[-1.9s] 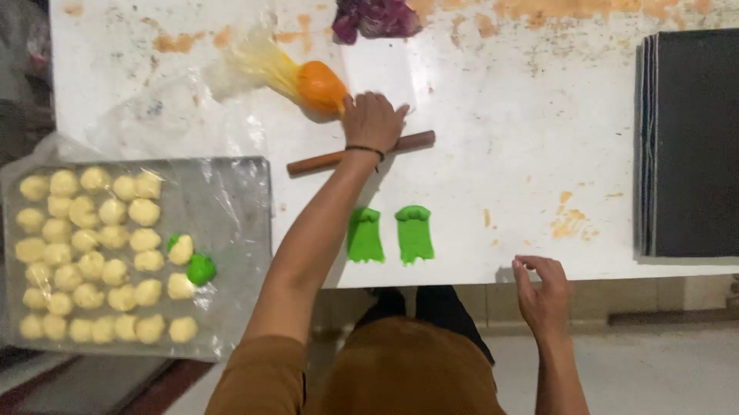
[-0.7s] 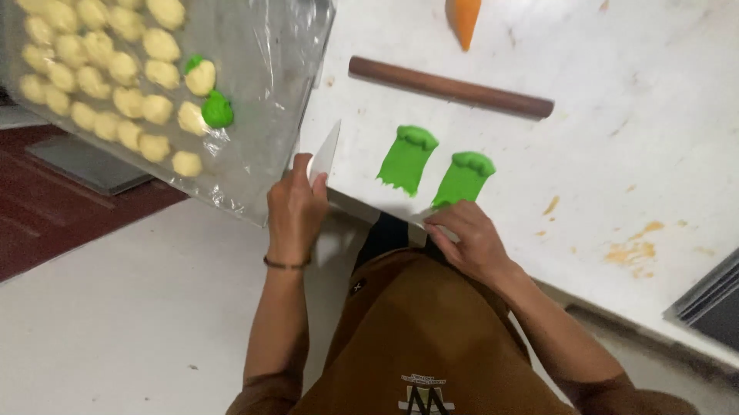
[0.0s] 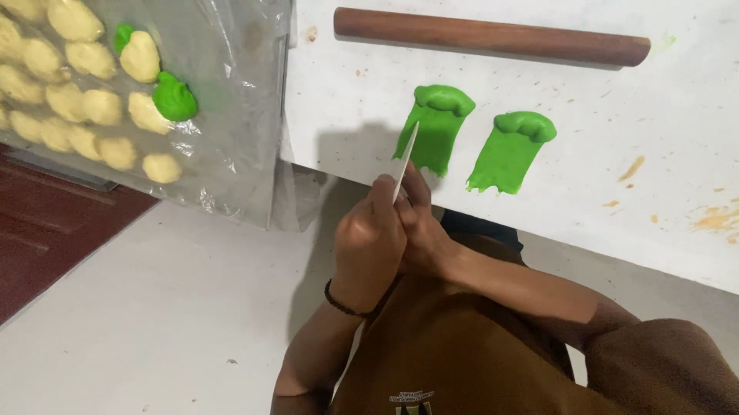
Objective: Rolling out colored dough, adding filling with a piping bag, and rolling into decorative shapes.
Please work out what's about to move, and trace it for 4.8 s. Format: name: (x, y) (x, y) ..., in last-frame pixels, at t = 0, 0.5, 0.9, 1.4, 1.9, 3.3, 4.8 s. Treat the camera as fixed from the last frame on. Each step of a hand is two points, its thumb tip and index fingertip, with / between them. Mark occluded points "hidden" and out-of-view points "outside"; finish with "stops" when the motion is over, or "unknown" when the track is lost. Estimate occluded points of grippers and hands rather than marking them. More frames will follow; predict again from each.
white plastic dough scraper: (405, 164) (408, 159) (411, 158) (413, 178) (432, 172) (489, 195) (735, 144)
left hand: (395, 194)/(391, 186) (397, 185)/(396, 187) (399, 197)/(399, 195) (408, 210)/(404, 204) (428, 204)/(426, 201) (491, 227)/(484, 230) (640, 176)/(623, 134)
right hand: (375, 223)/(369, 197) (381, 223)/(379, 189) (365, 253)/(379, 202) (403, 242)/(390, 217) (416, 264)/(407, 257) (475, 240)/(474, 225) (649, 190)/(700, 146)

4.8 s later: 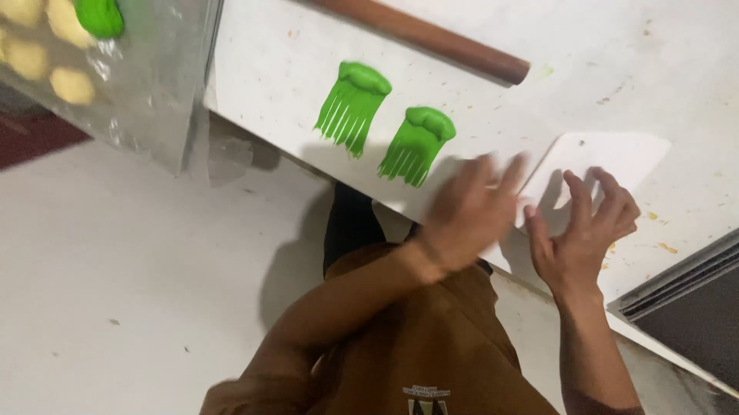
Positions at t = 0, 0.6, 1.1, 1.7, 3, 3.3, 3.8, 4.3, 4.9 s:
white plastic dough scraper: (595, 179) (586, 199) stops
filled green dough piece: (417, 145) (418, 147) (422, 150) (421, 153) (401, 181) (393, 187) (400, 193) (393, 191) (592, 275)
left hand: (516, 185)/(506, 144) (412, 119)/(417, 109) (418, 98)/(421, 108) (406, 125)/(418, 121) (384, 171)/(391, 159) (380, 187)/(398, 160) (390, 196)/(397, 177) (384, 197)/(404, 180) (554, 255)/(574, 250)
right hand: (526, 202)/(565, 171) (434, 137)/(450, 128) (443, 118)/(457, 125) (452, 157)/(450, 146) (403, 193)/(434, 170) (398, 198)/(430, 167) (397, 199)/(422, 180) (398, 198)/(407, 173) (595, 308)/(651, 236)

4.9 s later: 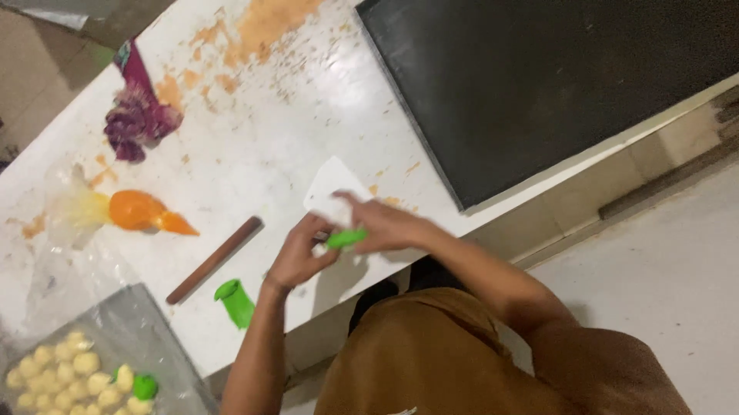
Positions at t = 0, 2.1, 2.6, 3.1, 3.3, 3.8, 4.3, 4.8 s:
filled green dough piece: (236, 302) (236, 302) (236, 302) (236, 302) (236, 302) (247, 291) (254, 288) (242, 289)
filled green dough piece: (346, 239) outside outside outside hidden hidden hidden hidden
right hand: (343, 254)/(331, 199) outside outside outside outside (246, 273)/(239, 273) (254, 268)/(253, 265) (246, 297)/(247, 285)

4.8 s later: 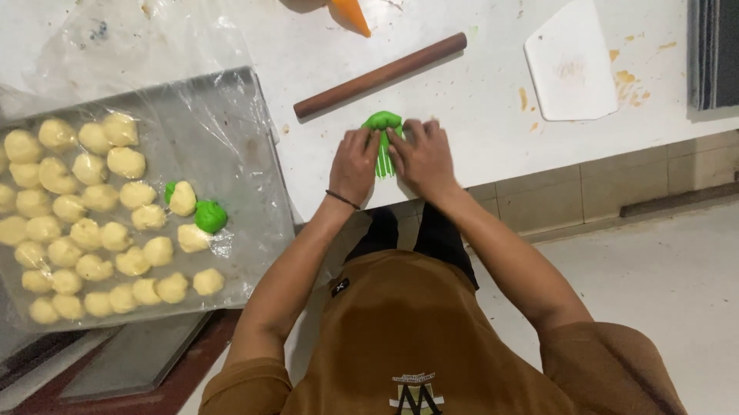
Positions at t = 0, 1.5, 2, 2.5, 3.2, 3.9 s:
filled green dough piece: (385, 136) (387, 153) (387, 161) (388, 173) (379, 181) outside
left hand: (373, 141)/(379, 135) (364, 142)/(363, 134) (374, 156)/(374, 154) (379, 184)/(376, 158) (377, 191)/(370, 164) outside
right hand: (391, 145)/(391, 134) (403, 139)/(405, 129) (399, 156)/(406, 151) (406, 183)/(407, 152) (390, 195)/(384, 156) outside

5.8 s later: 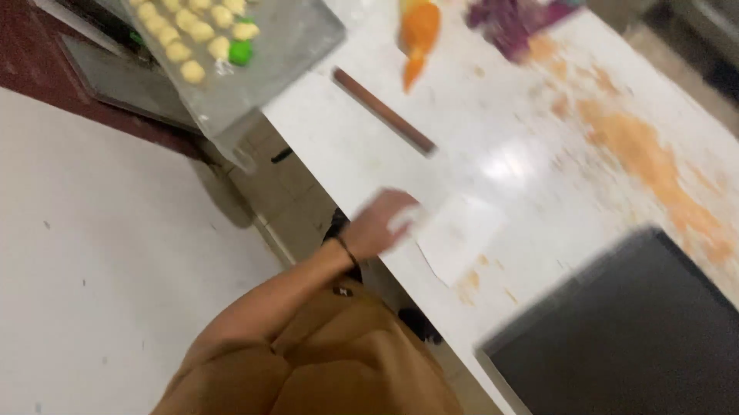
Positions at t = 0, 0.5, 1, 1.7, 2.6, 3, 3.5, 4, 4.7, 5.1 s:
green dough ball: (240, 52) (227, 69) (256, 120) (428, 252) (427, 216) (427, 203) (428, 185) (423, 194) (423, 194) (415, 177)
yellow dough ball with green patch: (244, 30) (244, 30) (244, 30) (302, 100) (358, 140) (378, 155) (383, 156) stops
wooden rolling pin: (385, 111) (385, 111) (385, 111) (385, 111) (385, 111) (385, 111) (385, 111) (409, 115) (398, 99) (375, 99)
left hand: (412, 221)/(419, 204) (241, 91)/(246, 73) (282, 150)/(285, 106) (310, 106)/(313, 96) (386, 153)/(380, 147) (380, 157)/(380, 150) (381, 172)/(385, 132) (376, 117)/(387, 86) (353, 107)/(355, 93) (326, 106)/(328, 95)

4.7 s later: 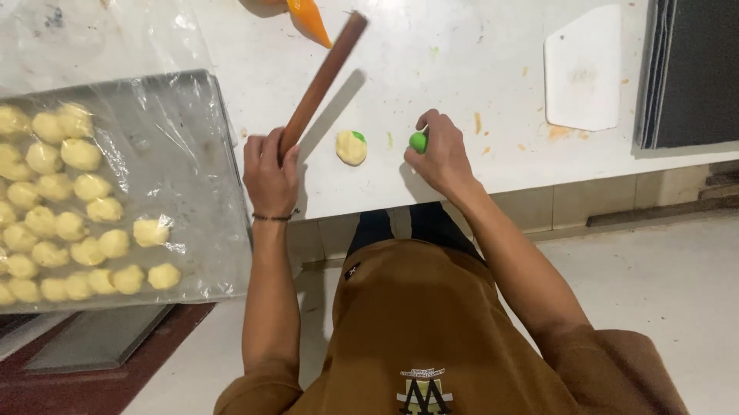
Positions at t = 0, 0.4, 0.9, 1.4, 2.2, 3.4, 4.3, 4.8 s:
green dough ball: (419, 142) (405, 138) (413, 130) stops
wooden rolling pin: (318, 90) (297, 113) (395, 151) (379, 122) (378, 94) (384, 123) (385, 137) (379, 89)
left hand: (297, 144)/(283, 130) (276, 169)/(265, 158) (357, 171)/(346, 160) (322, 100)/(307, 92) (326, 69)/(322, 80) (336, 89)/(313, 58) (343, 137)/(339, 108) (329, 70)/(312, 61)
right hand: (414, 156)/(419, 128) (377, 159)/(408, 113) (437, 125)/(452, 133) (439, 86)/(469, 69) unknown

